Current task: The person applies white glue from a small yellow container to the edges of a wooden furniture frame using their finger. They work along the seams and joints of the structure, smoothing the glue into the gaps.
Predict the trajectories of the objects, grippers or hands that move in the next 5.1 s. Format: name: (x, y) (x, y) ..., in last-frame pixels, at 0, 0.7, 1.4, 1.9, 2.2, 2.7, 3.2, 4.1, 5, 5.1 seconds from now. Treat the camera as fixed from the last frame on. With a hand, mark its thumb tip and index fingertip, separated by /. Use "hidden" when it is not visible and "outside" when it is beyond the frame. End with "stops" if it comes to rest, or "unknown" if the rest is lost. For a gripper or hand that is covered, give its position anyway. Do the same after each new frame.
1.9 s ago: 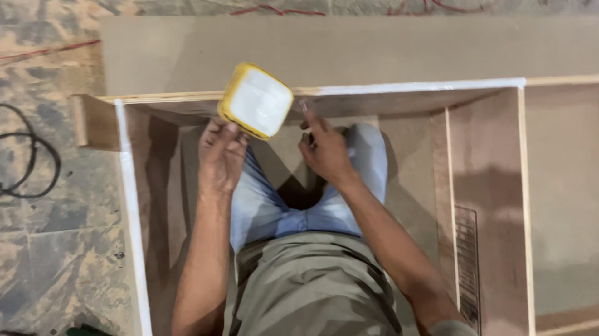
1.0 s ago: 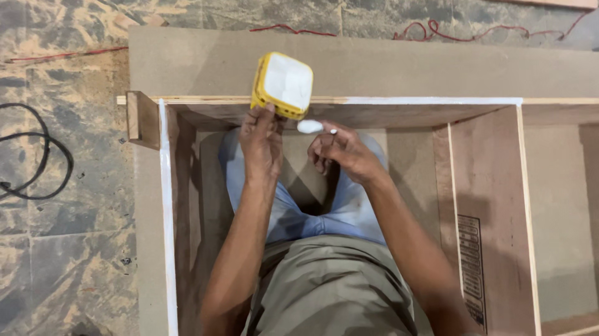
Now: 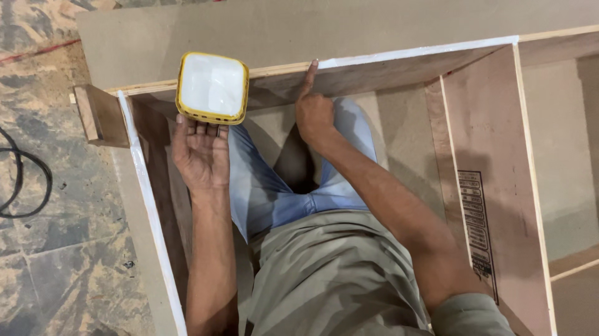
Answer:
small yellow glue container: (212, 89) (215, 90) (213, 91) (198, 96) (182, 92) (84, 106) (29, 182) (68, 176) (107, 157) (104, 157)
left hand: (179, 121)/(192, 103) (181, 118)/(194, 104) (179, 121)/(192, 106) (162, 133)/(174, 114) (149, 134)/(162, 111) (55, 174)/(80, 136) (22, 243)/(53, 221) (57, 233)/(75, 197) (109, 197)/(107, 195) (110, 200)/(107, 195)
right hand: (309, 104)/(320, 65) (320, 98)/(339, 55) (281, 121)/(279, 75) (275, 107)/(290, 59) (266, 124)/(264, 71) (251, 108)/(269, 58) (245, 117)/(259, 63) (209, 116)/(206, 59) (189, 191)/(134, 165) (190, 197)/(140, 167)

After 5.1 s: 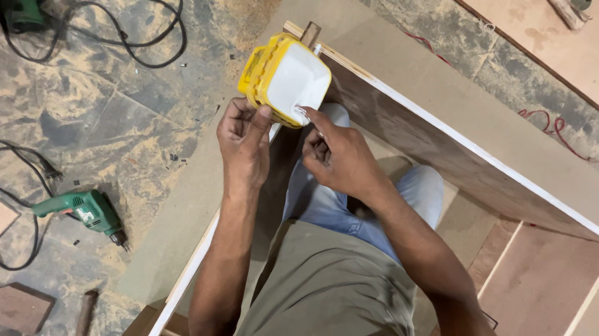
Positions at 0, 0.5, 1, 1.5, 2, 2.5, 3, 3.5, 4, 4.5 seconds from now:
small yellow glue container: (286, 80) (249, 75) (223, 69) (230, 72) (228, 73) (230, 75) (231, 75) (231, 76) (225, 77) (224, 75)
left hand: (263, 112)/(259, 106) (211, 104)/(229, 93) (189, 98)/(206, 86) (193, 98)/(219, 93) (194, 99)/(218, 92) (195, 98)/(220, 91) (197, 98)/(219, 91) (197, 100)/(220, 92) (192, 102)/(215, 94) (191, 101)/(214, 91)
right hand: (307, 155)/(301, 107) (333, 129)/(341, 90) (345, 115)/(377, 79) (341, 115)/(362, 79) (344, 111)/(381, 75) (329, 117)/(363, 81) (322, 101)/(365, 68) (315, 100)/(352, 58) (322, 100)/(344, 56) (323, 101)/(339, 53)

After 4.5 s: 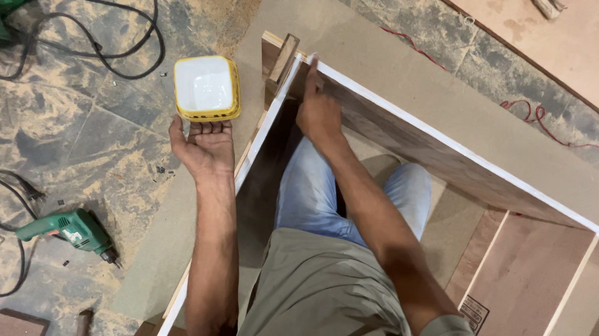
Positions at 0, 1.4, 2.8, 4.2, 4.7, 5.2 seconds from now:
small yellow glue container: (206, 89) (211, 97) (203, 99) (199, 96) (218, 79) (286, 86)
left hand: (173, 118)/(197, 105) (170, 127)/(194, 118) (166, 128)/(187, 114) (162, 125)/(181, 108) (170, 113)/(197, 89) (232, 111)/(258, 85)
right hand: (309, 107)/(322, 59) (309, 115)/(317, 71) (313, 93)/(329, 48) (313, 100)/(342, 60) (342, 114)/(379, 78) (371, 137)/(418, 118)

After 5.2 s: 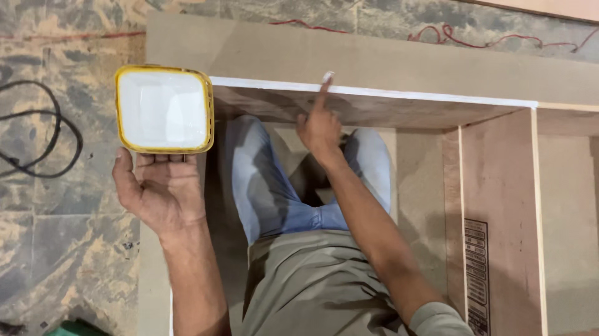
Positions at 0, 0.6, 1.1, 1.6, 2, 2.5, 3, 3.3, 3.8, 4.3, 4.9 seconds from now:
small yellow glue container: (165, 109) (343, 122) (497, 213) (540, 250) (545, 277) (527, 284) (533, 262) (533, 259) (532, 256) (540, 261) (532, 243)
left hand: (117, 154)/(141, 120) (302, 126)/(309, 125) (469, 218)/(468, 206) (519, 234)/(516, 228) (540, 236)/(535, 251) (536, 247)/(530, 264) (535, 222)/(536, 241) (533, 219)/(532, 239) (533, 218)/(530, 233) (538, 221)/(535, 234) (527, 205)/(526, 220)
right hand: (302, 121)/(331, 84) (397, 170)/(422, 144) (443, 244)/(500, 226) (510, 283)/(533, 280) outside outside outside (456, 330)/outside outside outside (471, 310)/(504, 326)

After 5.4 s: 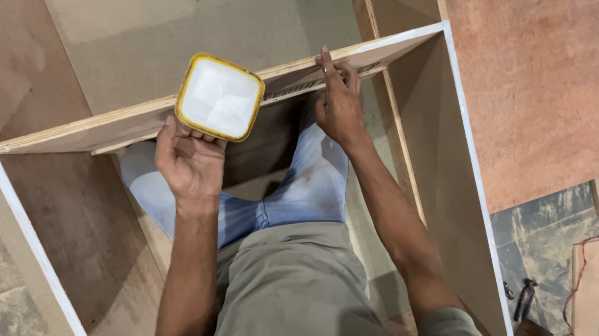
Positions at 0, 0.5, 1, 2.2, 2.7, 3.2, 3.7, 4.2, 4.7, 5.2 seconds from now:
small yellow glue container: (220, 97) (212, 96) (197, 96) (255, 82) (279, 65) (265, 72) (225, 76) (212, 80) (203, 84) (207, 87)
left hand: (166, 118)/(187, 122) (159, 118)/(175, 129) (143, 123)/(161, 135) (203, 92)/(228, 85) (227, 75)/(250, 68) (214, 82)/(238, 74) (171, 95)/(199, 83) (160, 99)/(185, 93) (151, 111)/(175, 107) (156, 111)/(177, 115)
right hand: (328, 98)/(330, 47) (332, 75)/(366, 20) (309, 65)/outside (390, 64)/(423, 16) (348, 99)/(356, 54) (349, 83)/(364, 35) (346, 86)/(366, 43) (303, 105)/(313, 62) (306, 92)/(321, 47) (313, 97)/(332, 52)

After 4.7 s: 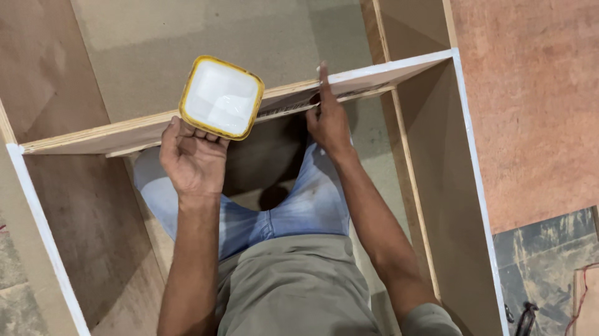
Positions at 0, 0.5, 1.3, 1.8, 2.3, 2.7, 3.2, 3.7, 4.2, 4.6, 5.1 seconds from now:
small yellow glue container: (222, 98) (226, 101) (260, 95) (264, 94) (256, 88) (224, 105) (231, 116) (216, 123) (193, 108) (156, 129) (160, 119)
left hand: (172, 121)/(194, 119) (177, 122)/(196, 126) (214, 106)/(233, 94) (221, 101)/(239, 92) (208, 106)/(226, 106) (176, 126)/(190, 134) (183, 130)/(193, 133) (175, 139)/(187, 134) (144, 130)/(170, 117) (106, 156)/(126, 160) (109, 145)/(134, 136)
right hand: (317, 108)/(333, 66) (324, 113)/(344, 72) (395, 98)/(428, 57) (401, 92)/(423, 48) (357, 108)/(379, 73) (353, 92)/(373, 49) (281, 157)/(282, 116) (231, 188)/(226, 128) (241, 178)/(241, 148) (292, 98)/(334, 63) (283, 108)/(303, 72)

